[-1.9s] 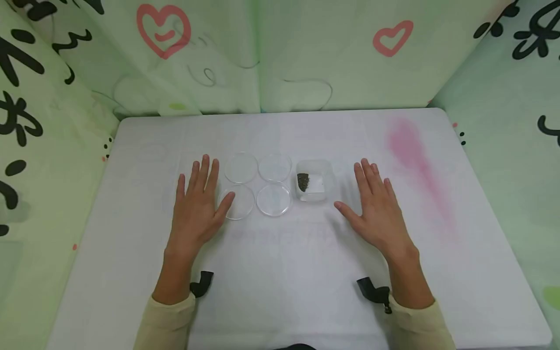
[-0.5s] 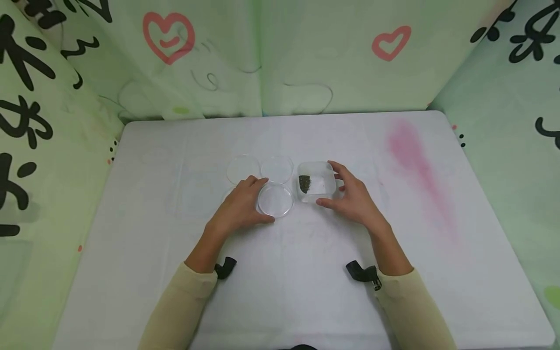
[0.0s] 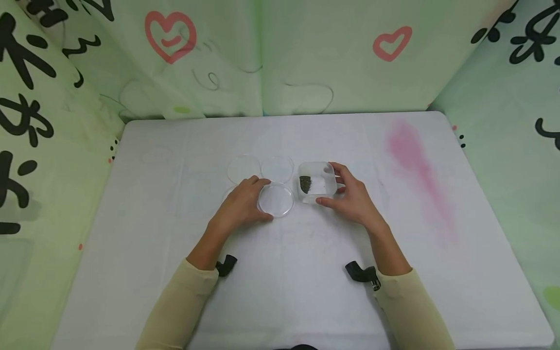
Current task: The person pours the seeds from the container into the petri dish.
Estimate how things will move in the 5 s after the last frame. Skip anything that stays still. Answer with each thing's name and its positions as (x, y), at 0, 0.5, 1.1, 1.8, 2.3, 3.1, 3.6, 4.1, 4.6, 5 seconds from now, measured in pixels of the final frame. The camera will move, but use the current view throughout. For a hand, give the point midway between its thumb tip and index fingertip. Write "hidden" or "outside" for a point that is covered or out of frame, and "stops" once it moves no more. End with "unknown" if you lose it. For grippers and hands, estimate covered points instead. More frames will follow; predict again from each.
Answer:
clear square plastic seed container: (317, 182) (318, 185) (317, 189) (315, 191) (314, 194) (312, 194) (310, 194) stops
right hand: (329, 182) (330, 183) (330, 185) (328, 186) (326, 188) (320, 186) (317, 186) (316, 186) (314, 184) (312, 182)

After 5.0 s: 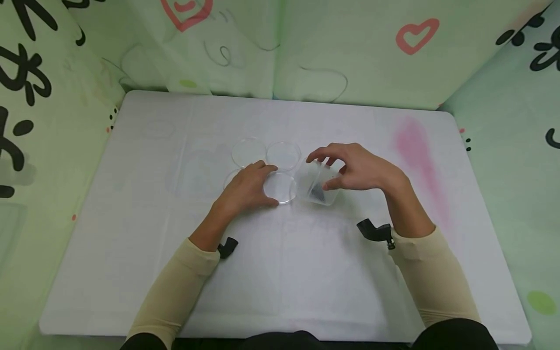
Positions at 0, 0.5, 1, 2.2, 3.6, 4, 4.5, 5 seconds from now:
clear square plastic seed container: (318, 183) (316, 181) (314, 179) (310, 177) (302, 178) stops
right hand: (323, 174) (319, 173) (316, 172) (313, 170) (306, 168) stops

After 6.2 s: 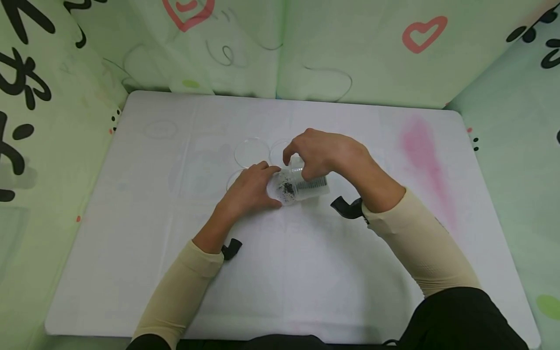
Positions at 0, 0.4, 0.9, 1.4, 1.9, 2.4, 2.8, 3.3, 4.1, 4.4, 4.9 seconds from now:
clear square plastic seed container: (303, 179) (303, 179) (304, 179) (307, 179) (311, 179) (317, 178) (322, 176) (328, 172) (335, 169) (337, 171) (339, 175)
right hand: (305, 170) (306, 169) (306, 170) (310, 169) (313, 171) (320, 172) (327, 171) (338, 168) (353, 169) (356, 172) (357, 181)

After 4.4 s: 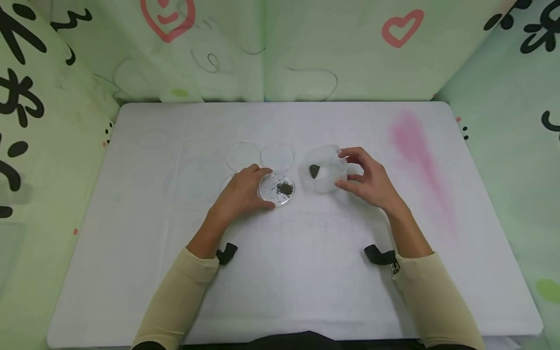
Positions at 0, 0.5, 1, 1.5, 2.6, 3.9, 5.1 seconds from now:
clear round petri dish lid: (238, 190) (238, 190) (238, 190) (238, 190) (238, 190) (239, 191) (261, 176)
left hand: (280, 189) (281, 189) (281, 189) (280, 189) (260, 189) (259, 192) (280, 176)
right hand: (344, 169) (346, 177) (344, 182) stops

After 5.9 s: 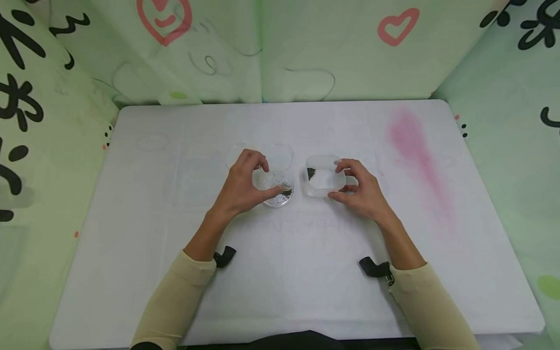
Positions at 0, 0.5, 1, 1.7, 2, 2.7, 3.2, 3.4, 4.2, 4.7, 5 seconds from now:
clear round petri dish lid: (270, 180) (272, 183) (274, 187) stops
left hand: (281, 182) (279, 190) (279, 194) (284, 197) stops

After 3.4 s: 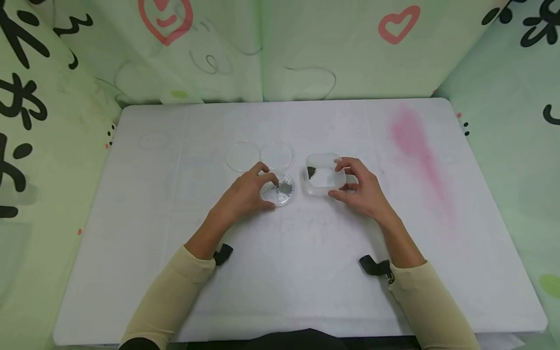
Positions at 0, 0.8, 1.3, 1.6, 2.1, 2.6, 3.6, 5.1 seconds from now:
clear square plastic seed container: (326, 173) (326, 173) (326, 173) (326, 173) (324, 173) (322, 162) (316, 151) (309, 150)
left hand: (283, 197) (285, 197) (285, 197) (284, 194) (279, 165) (279, 153) (285, 155) (286, 156)
right hand: (340, 181) (339, 174) (340, 174) (339, 174) (337, 172) (336, 161) (329, 147) (321, 144)

